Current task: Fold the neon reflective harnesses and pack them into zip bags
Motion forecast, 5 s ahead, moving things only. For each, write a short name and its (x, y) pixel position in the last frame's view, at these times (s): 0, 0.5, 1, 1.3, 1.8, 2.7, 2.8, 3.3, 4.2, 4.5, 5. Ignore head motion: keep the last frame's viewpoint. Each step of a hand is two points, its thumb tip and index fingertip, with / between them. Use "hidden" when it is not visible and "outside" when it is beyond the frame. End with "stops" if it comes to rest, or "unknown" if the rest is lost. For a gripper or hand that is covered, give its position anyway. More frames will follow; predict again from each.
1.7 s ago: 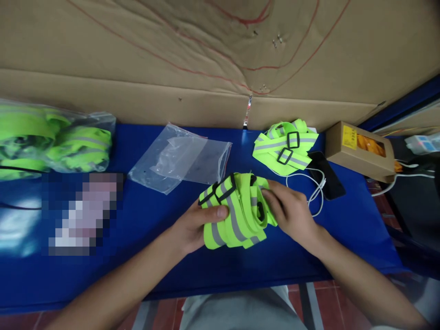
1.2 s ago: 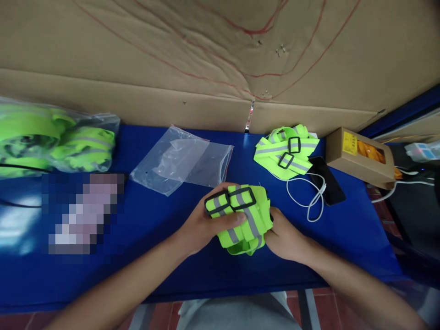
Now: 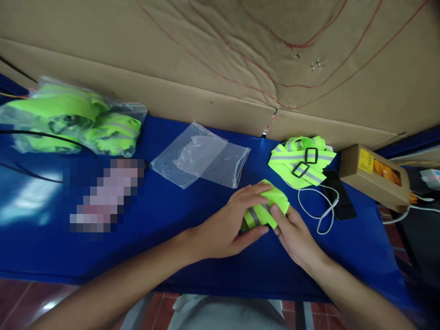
neon reflective harness: (265, 207) (272, 208) (271, 218) (271, 212) (298, 193) (283, 197) (281, 197) (280, 200) (274, 200) stops
clear zip bag: (213, 161) (213, 161) (213, 161) (213, 161) (224, 187) (230, 218) (230, 218) (232, 227) (223, 226) (224, 220) (228, 213)
left hand: (266, 235)/(278, 203) (273, 245)/(275, 200) (281, 247)/(274, 215) (285, 247)/(277, 203) (253, 219)/(253, 185) (243, 209)/(261, 198) (245, 207)/(256, 205) (270, 226)/(263, 184) (274, 231)/(266, 184) (273, 226)/(273, 187) (278, 241)/(265, 191)
right hand: (270, 205)/(262, 201) (256, 225)/(266, 190) (270, 215)/(269, 190) (272, 200)/(268, 199) (309, 174)/(303, 173) (282, 183)/(282, 181) (282, 183)/(282, 181) (285, 188)/(280, 183) (283, 194)/(275, 185) (289, 186)/(277, 176) (284, 202)/(280, 186)

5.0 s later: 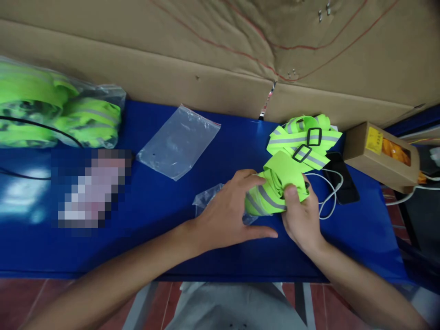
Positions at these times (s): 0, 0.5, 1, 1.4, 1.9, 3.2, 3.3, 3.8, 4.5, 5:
neon reflective harness: (274, 186) (264, 260) (272, 236) (269, 224) (271, 243) (233, 282) (235, 280) (249, 224) (239, 220) (239, 223)
clear zip bag: (223, 204) (244, 226) (222, 270) (227, 263) (232, 267) (231, 282) (234, 277) (248, 218) (238, 215) (237, 217)
left hand: (277, 230)/(263, 179) (257, 224)/(275, 208) (268, 275)/(267, 246) (277, 251)/(277, 230) (277, 279)/(280, 246) (275, 244)/(257, 240) (276, 241)/(259, 240) (256, 190)/(261, 181) (229, 165)/(242, 167) (229, 169)/(244, 171)
right hand: (284, 189)/(280, 173) (274, 254)/(257, 253) (271, 255)/(260, 200) (269, 213)/(267, 204) (271, 234)/(265, 220) (261, 281)/(246, 240) (252, 266)/(247, 239) (267, 192)/(269, 194) (268, 181)/(266, 188) (269, 183)/(270, 190)

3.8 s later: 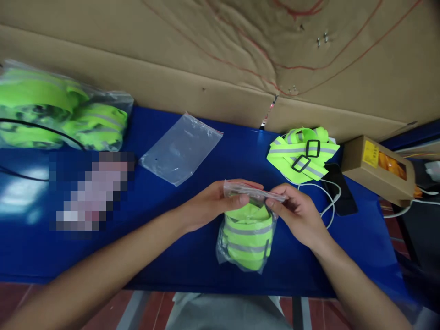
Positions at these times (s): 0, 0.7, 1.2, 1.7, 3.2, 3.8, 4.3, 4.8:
neon reflective harness: (247, 234) (238, 229) (238, 232) (240, 241) (239, 274) (258, 214) (213, 134) (112, 121)
clear zip bag: (247, 227) (237, 225) (237, 227) (239, 236) (238, 269) (261, 213) (214, 129) (114, 115)
left hand: (256, 200)/(261, 190) (230, 174)/(243, 176) (231, 178)/(244, 180) (238, 187)/(252, 188) (264, 263)/(262, 194) (255, 231)/(254, 188) (206, 153)/(193, 124) (186, 148)/(172, 129)
right hand: (267, 202)/(269, 204) (268, 190)/(265, 197) (268, 193)/(269, 199) (266, 203)/(266, 205) (250, 229)/(246, 227) (294, 186)/(292, 182) (263, 193)/(266, 176) (262, 197)/(257, 187)

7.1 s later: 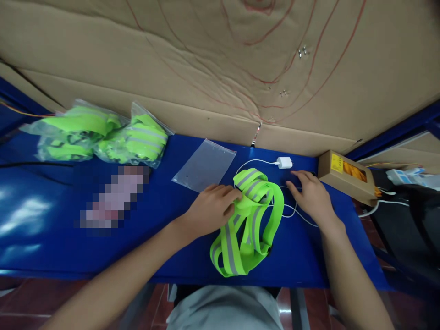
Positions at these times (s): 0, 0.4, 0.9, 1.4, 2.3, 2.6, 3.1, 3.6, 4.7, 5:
neon reflective harness: (247, 223) (230, 213) (233, 213) (235, 213) (235, 213) (236, 213) (232, 215) (225, 191) (250, 205) (248, 225)
black smartphone: (311, 189) (312, 189) (313, 189) (313, 188) (316, 197) (325, 200) (330, 202) (330, 202) (337, 204) (345, 210)
white charger with cable: (291, 199) (291, 199) (291, 199) (291, 199) (291, 199) (291, 199) (291, 199) (281, 191) (297, 187) (297, 187)
left hand: (230, 201)/(238, 201) (218, 188)/(226, 184) (226, 193)/(232, 190) (246, 211)/(251, 181) (243, 208)/(247, 182) (239, 206)/(247, 185) (237, 213)/(246, 183) (215, 172)/(208, 165) (228, 221)/(255, 216) (243, 228)/(258, 206)

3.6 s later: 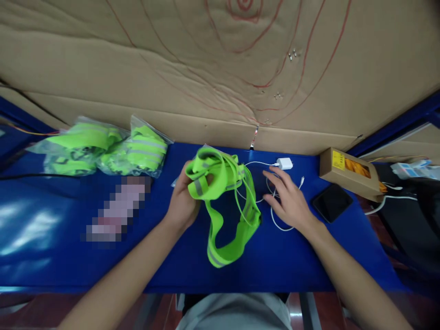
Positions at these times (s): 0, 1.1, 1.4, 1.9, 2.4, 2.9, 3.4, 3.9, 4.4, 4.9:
neon reflective harness: (225, 197) (251, 211) (251, 231) (249, 226) (251, 224) (253, 223) (254, 225) (256, 232) (259, 240) (261, 234)
black smartphone: (332, 203) (341, 202) (349, 209) stops
white charger with cable: (280, 195) (296, 190) stops
left hand: (214, 179)/(207, 172) (229, 228)/(256, 221) (245, 234)/(259, 211) (239, 213)/(251, 193) (243, 214)/(253, 192) (246, 203)/(240, 186) (243, 210)/(245, 199) (247, 204)/(244, 198) (242, 214)/(245, 197) (249, 212)/(249, 206)
right hand: (269, 194)/(267, 175) (332, 205)/(349, 199) (282, 210)/(277, 189) (263, 219)/(261, 194) (273, 211)/(259, 203) (290, 203)/(289, 182) (246, 223)/(247, 193) (251, 213)/(253, 190) (256, 223)/(254, 194) (257, 207)/(251, 188)

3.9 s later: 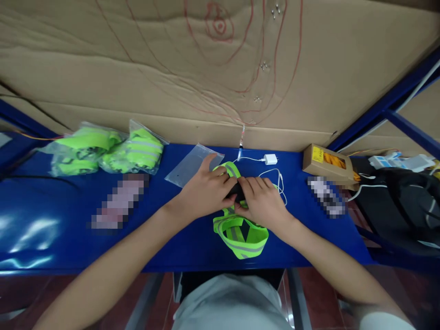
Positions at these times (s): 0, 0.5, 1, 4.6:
left hand: (233, 192)/(229, 187) (225, 197)/(227, 183) (236, 200)/(235, 195) (138, 227)/(128, 205)
right hand: (236, 200)/(238, 180) (237, 204)/(235, 180) (242, 195)/(236, 179) (361, 233)/(363, 225)

